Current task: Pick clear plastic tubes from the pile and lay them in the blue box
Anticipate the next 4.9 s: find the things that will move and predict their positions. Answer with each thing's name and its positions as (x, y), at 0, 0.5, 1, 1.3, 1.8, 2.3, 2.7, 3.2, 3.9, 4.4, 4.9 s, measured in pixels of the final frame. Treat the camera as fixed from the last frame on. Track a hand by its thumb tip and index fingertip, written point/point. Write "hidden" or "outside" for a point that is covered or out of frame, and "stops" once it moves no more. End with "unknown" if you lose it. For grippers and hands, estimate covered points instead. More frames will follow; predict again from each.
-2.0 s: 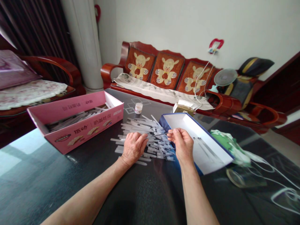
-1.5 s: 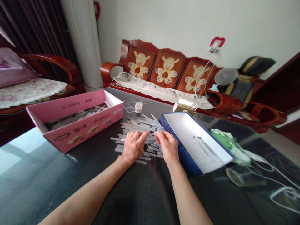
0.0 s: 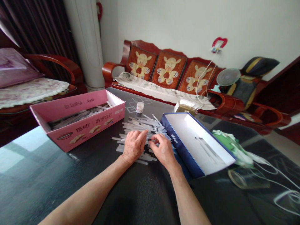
clear plastic tube: (146, 132) (148, 134) (150, 136) (149, 136) (151, 137) (151, 137) (151, 137) (150, 136) (148, 136) (141, 127) (143, 127)
left hand: (145, 137)/(147, 131) (147, 140)/(150, 134) (148, 141)/(152, 136) (148, 140)/(151, 136) (150, 142)/(152, 139) (149, 142)/(152, 138) (149, 142)/(152, 138) (149, 142)/(152, 138) (147, 139)/(151, 136) (140, 129)/(141, 124) (142, 132)/(143, 126)
right hand: (151, 142)/(150, 141) (153, 138)/(154, 137) (152, 140)/(153, 138) (152, 140)/(152, 138) (154, 138)/(153, 144) (154, 138)/(154, 144) (154, 138)/(154, 144) (154, 136)/(154, 147) (153, 134)/(149, 144) (147, 141)/(145, 147) (150, 142)/(149, 140)

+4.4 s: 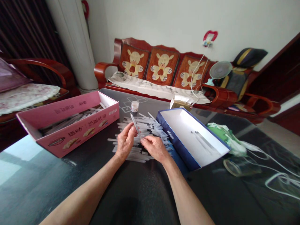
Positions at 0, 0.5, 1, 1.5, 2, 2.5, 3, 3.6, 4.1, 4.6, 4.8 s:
clear plastic tube: (136, 126) (137, 125) (143, 130) (146, 131) (144, 135) (144, 135) (145, 134) (161, 130) (199, 137) (202, 139) (204, 141)
left hand: (135, 128)/(135, 123) (137, 131)/(138, 125) (142, 136)/(143, 130) (144, 138)/(146, 131) (143, 138)/(142, 138) (143, 139)/(142, 140) (144, 137)/(143, 135) (142, 138)/(144, 129) (137, 136)/(140, 128) (132, 132)/(133, 126) (130, 131)/(132, 125)
right hand: (142, 139)/(141, 145) (146, 140)/(145, 138) (151, 134)/(151, 129) (153, 130)/(153, 127) (148, 133)/(149, 132) (147, 133)/(148, 133) (149, 132)/(150, 133) (164, 133)/(161, 133) (203, 147)/(202, 145) (188, 133)/(187, 134) (150, 153)/(149, 155)

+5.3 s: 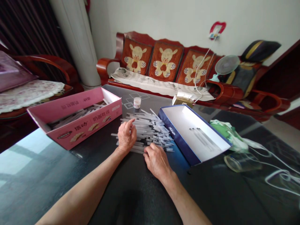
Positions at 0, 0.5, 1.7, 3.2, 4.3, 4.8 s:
clear plastic tube: (138, 151) (149, 136) (140, 126) (139, 126) (144, 129) (145, 127)
thin pen refill: hidden hidden (163, 129) (155, 114) (158, 129) (150, 127)
left hand: (132, 126)/(135, 120) (141, 127)/(142, 127) (140, 130)/(142, 125) (140, 129)/(141, 125) (145, 133)/(146, 129) (144, 133)/(146, 127)
right hand: (146, 153)/(145, 154) (160, 141)/(159, 142) (171, 136)/(167, 134) (165, 121)/(164, 122) (170, 130)/(168, 131) (153, 127)/(152, 128)

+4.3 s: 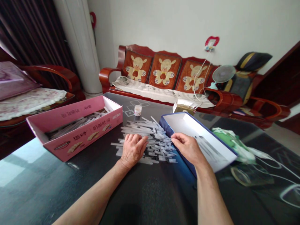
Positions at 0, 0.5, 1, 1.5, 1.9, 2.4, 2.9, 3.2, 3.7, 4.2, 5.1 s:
thin pen refill: (160, 138) (152, 136) hidden hidden hidden hidden hidden hidden hidden hidden hidden
right hand: (173, 139)/(171, 140) (155, 136)/(154, 137) (155, 152)/(152, 151) (154, 151)/(151, 151) (160, 151)/(157, 152) (157, 158)/(154, 161) (154, 142)/(154, 141) (154, 143)/(152, 141) (154, 143)/(151, 142) (152, 142)/(151, 141) (152, 140)/(152, 146)

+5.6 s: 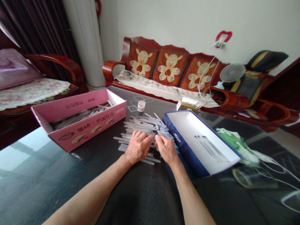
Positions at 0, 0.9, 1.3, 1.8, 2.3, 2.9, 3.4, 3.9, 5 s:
clear plastic tube: (153, 136) (149, 136) (142, 125) (150, 131) (155, 134) (154, 135) (153, 137) (158, 133) (216, 146)
left hand: (151, 141)/(154, 136) (149, 137)/(150, 134) (144, 128)/(146, 128) (145, 135)/(146, 130) (148, 139)/(150, 134) (150, 140)/(151, 135) (150, 140)/(150, 136) (149, 139)/(150, 128) (146, 138)/(151, 129)
right hand: (157, 135)/(157, 146) (164, 130)/(160, 137) (149, 142)/(147, 150) (150, 153)/(148, 155) (164, 132)/(165, 131) (160, 132)/(160, 131) (157, 134)/(159, 130) (156, 135)/(163, 124) (216, 146)/(213, 147)

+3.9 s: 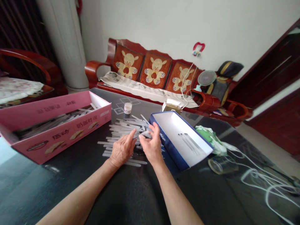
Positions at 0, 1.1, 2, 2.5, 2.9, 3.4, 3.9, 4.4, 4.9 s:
clear plastic tube: (142, 134) (195, 141) stops
clear plastic tube: hidden (135, 161) (135, 161) (145, 153) (133, 142) (129, 132) (140, 137) (141, 141) (142, 142)
thin pen refill: hidden hidden hidden hidden hidden hidden (156, 147) (155, 143) (157, 139)
left hand: (135, 140)/(136, 130) (132, 139)/(136, 130) (124, 133)/(127, 126) (126, 132)/(127, 127) (131, 131)/(133, 133) (131, 133)/(132, 129) (138, 143)/(143, 136) (140, 145)/(142, 140) (142, 146)/(145, 141)
right hand: (141, 136)/(148, 125) (195, 142)/(193, 142) (146, 162)/(143, 164) (156, 152)/(154, 154) (140, 152)/(139, 153) (143, 152)/(142, 155) (159, 137)/(160, 135) (153, 138)/(150, 138) (147, 141)/(143, 137)

